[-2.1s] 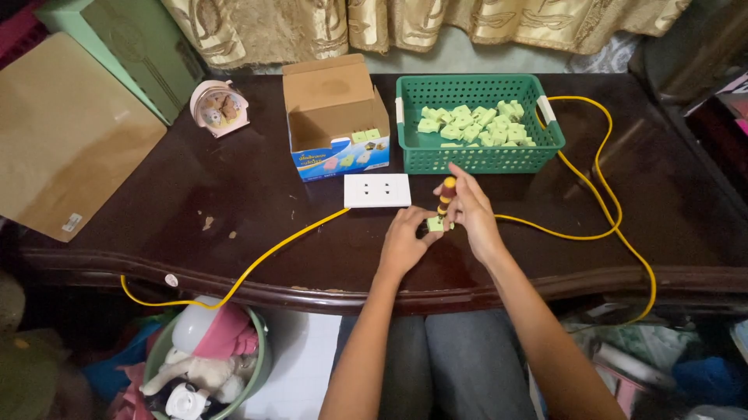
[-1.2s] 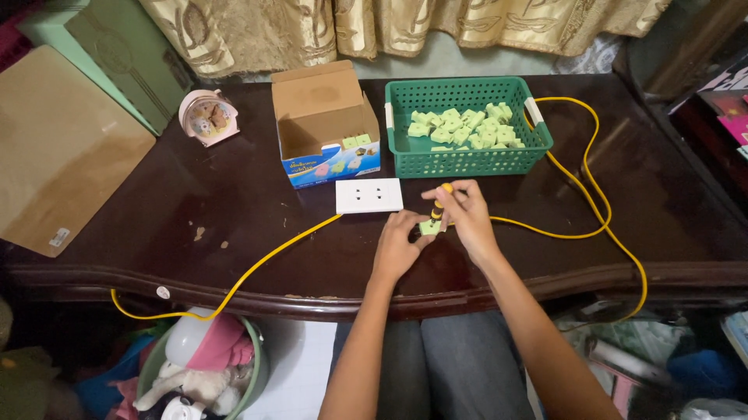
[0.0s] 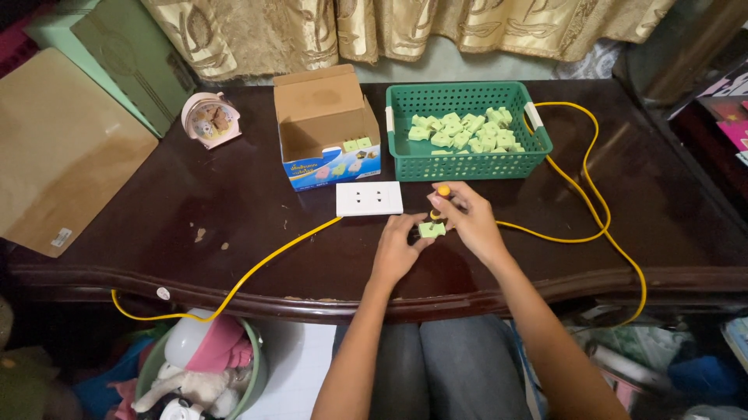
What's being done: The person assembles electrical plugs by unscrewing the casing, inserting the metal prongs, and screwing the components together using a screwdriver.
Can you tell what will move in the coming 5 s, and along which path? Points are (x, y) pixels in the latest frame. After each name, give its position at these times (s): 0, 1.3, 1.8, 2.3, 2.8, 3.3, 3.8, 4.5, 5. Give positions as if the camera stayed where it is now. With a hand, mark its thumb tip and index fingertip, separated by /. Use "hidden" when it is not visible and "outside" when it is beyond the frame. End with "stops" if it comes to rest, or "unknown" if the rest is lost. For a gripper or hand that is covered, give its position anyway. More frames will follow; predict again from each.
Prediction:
red and yellow screwdriver: (438, 207) (453, 204) (483, 201) (482, 209) stops
light green plug casing: (431, 230) (434, 246) (434, 246) (432, 246) (428, 243) stops
yellow electrical cable: (567, 240) (567, 240) (567, 240) (567, 240) (565, 260) stops
left hand: (432, 242)/(426, 217) (452, 260)/(428, 221) (452, 262)/(428, 217) (435, 257)/(429, 241) (429, 249)/(426, 236) (429, 248)/(434, 229) (440, 268)/(423, 222) (421, 241)/(421, 232) (418, 237)/(419, 234)
right hand: (433, 200)/(434, 186) (455, 197)/(459, 193) (490, 206)/(497, 196) (479, 223)/(480, 219) (442, 248)/(443, 245) (443, 248)/(446, 248) (447, 243)/(448, 243) stops

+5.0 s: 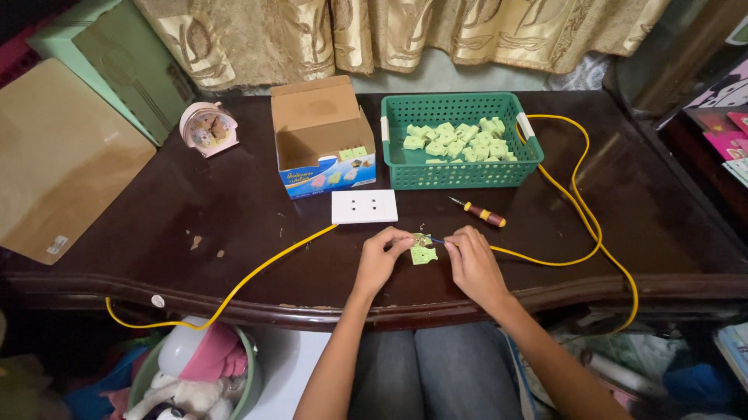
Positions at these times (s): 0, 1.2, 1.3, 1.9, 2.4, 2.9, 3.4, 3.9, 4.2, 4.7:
red and yellow screwdriver: (480, 212) (480, 212) (480, 212) (473, 211) (445, 241) (444, 242) (443, 240) (442, 240) (444, 249) (443, 246)
yellow electrical cable: (560, 264) (558, 263) (561, 266) (588, 262) stops
small metal plug prong: (417, 238) (423, 239) (421, 237) (396, 239) (405, 227) (413, 227) stops
left hand: (415, 240)/(417, 237) (423, 243)/(424, 240) (417, 238)/(417, 235) (395, 239)/(393, 240) (402, 236)/(403, 229) (411, 235)/(409, 223) (413, 235)/(411, 224) (417, 239)/(415, 228) stops
right hand: (447, 244)/(447, 243) (445, 245)/(445, 243) (451, 239)/(449, 239) (471, 218)/(480, 216) (435, 247)/(445, 235) (433, 248)/(441, 237) (434, 246)/(437, 235) (436, 242)/(437, 229) (432, 252)/(443, 234) (434, 250)/(441, 240)

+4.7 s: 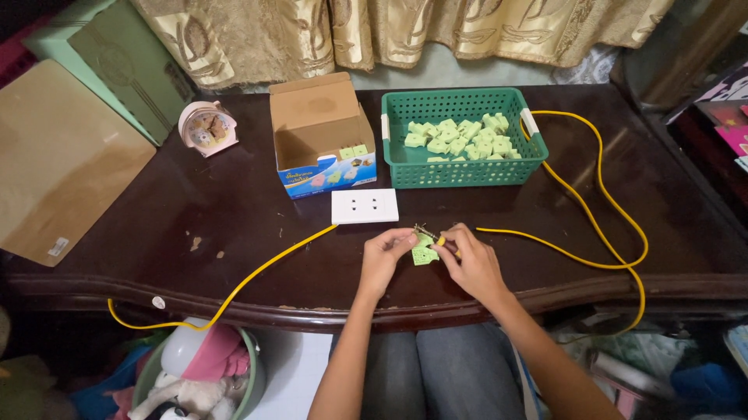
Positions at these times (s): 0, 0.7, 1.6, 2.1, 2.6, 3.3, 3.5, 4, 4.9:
right hand: (436, 248)/(443, 237) (440, 238)/(438, 231) (436, 246)/(442, 237) (436, 241)/(438, 231) (440, 249)/(448, 235) (436, 242)/(439, 232) (438, 240)/(439, 230) (432, 248)/(442, 221) (436, 244)/(439, 234)

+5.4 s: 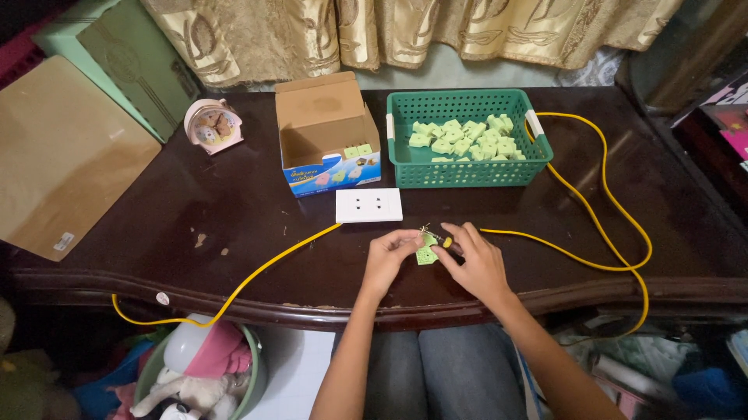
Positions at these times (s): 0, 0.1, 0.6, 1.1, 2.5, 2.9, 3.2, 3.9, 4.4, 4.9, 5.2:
small metal plug prong: (423, 231) (423, 231) (422, 232) (421, 231) (421, 250) (427, 250) stops
small metal plug prong: hidden hidden hidden hidden (402, 232) (402, 232) (403, 233) (414, 225) (419, 228) stops
left hand: (423, 243)/(423, 232) (423, 244)/(424, 233) (421, 243)/(422, 231) (423, 243)/(423, 232) (413, 253)/(419, 253) (408, 247)/(412, 242) (399, 241)/(397, 239) (411, 228)/(407, 221) (422, 235)/(419, 227) stops
right hand: (434, 249)/(442, 230) (435, 251)/(445, 229) (439, 248)/(446, 240) (441, 242)/(443, 240) (451, 235)/(453, 238) (450, 235)/(452, 236) (446, 244)/(454, 228) (437, 248)/(438, 235) (441, 250)/(446, 232) (444, 240)/(446, 237) (440, 251)/(450, 231)

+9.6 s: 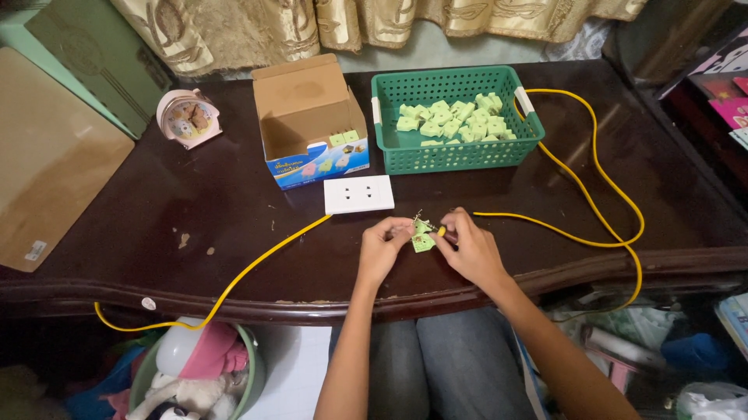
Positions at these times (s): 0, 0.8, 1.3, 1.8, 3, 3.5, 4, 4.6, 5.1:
small metal plug prong: (416, 219) (414, 219) (415, 219) (414, 220) (410, 223) (412, 241) (413, 242) (413, 240) hidden
left hand: (414, 231)/(415, 224) (414, 229)/(413, 221) (414, 229)/(414, 220) (414, 231)/(414, 222) (410, 230)/(411, 222) (409, 245)/(410, 237) (407, 247)/(414, 245) (401, 246)/(410, 248) (418, 250)/(411, 245)
right hand: (434, 237)/(443, 221) (433, 227)/(432, 216) (432, 234)/(442, 226) (437, 225)/(433, 217) (432, 232)/(442, 225) (441, 227)/(454, 221) (441, 227)/(455, 221) (440, 226)/(455, 222) (435, 221)/(449, 216)

